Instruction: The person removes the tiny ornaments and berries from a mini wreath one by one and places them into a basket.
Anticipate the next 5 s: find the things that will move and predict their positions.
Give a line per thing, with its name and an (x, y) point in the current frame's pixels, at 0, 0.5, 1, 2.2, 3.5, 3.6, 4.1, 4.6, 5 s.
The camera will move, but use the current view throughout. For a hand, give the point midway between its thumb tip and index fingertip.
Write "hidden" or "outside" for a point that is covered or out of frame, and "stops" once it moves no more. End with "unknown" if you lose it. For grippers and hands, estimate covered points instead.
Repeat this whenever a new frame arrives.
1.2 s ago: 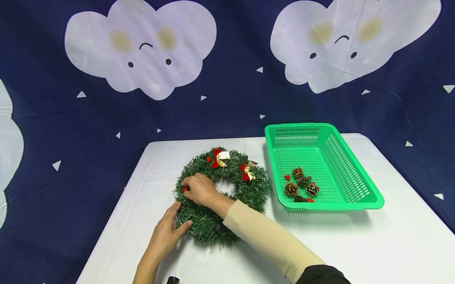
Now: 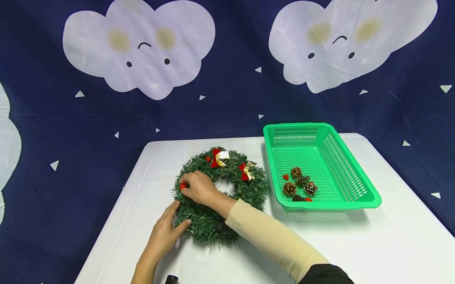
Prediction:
small red berry ornament: (183, 186) (182, 183) (187, 180) (211, 170) (256, 157) (258, 158) (270, 158) (278, 161) (283, 164)
right hand: (180, 187) (179, 184) (185, 180) (211, 170) (257, 157) (259, 157) (271, 158) (278, 161) (284, 163)

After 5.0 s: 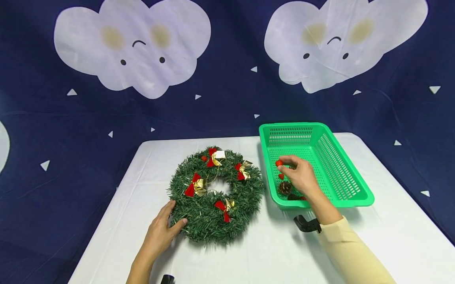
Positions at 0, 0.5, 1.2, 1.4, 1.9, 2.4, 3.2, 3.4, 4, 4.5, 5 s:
small red berry ornament: (279, 163) (286, 165) (295, 167) (298, 167) (277, 180) stops
right hand: (279, 163) (287, 165) (297, 166) (299, 167) (301, 165) (284, 158) (250, 150) (244, 149) (229, 147) (219, 147) (210, 152)

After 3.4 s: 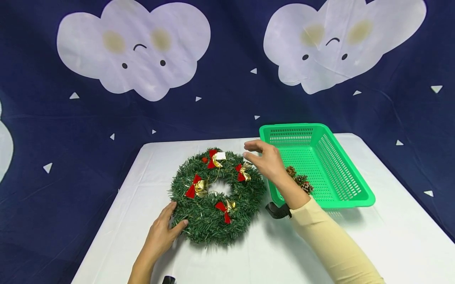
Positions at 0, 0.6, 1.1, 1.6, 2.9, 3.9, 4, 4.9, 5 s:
right hand: (244, 150) (229, 148) (220, 148) (210, 153) (201, 156) (203, 158) (203, 158) stops

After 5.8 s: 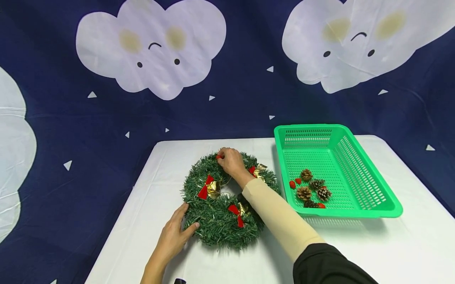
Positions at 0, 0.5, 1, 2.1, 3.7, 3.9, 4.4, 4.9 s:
small red berry ornament: (218, 157) (218, 153) (219, 150) (232, 155) (273, 161) (278, 162) (288, 165) (296, 168)
right hand: (218, 157) (217, 154) (218, 150) (232, 156) (274, 162) (279, 163) (288, 165) (296, 168)

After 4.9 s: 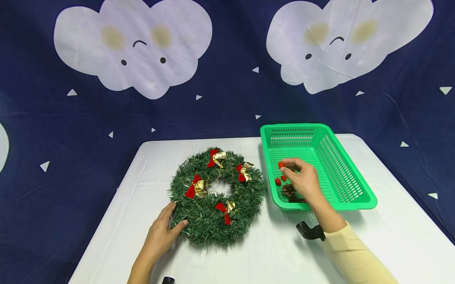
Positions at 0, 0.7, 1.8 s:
small red berry ornament: (281, 165) (288, 171) (299, 176)
right hand: (281, 165) (290, 172) (302, 177)

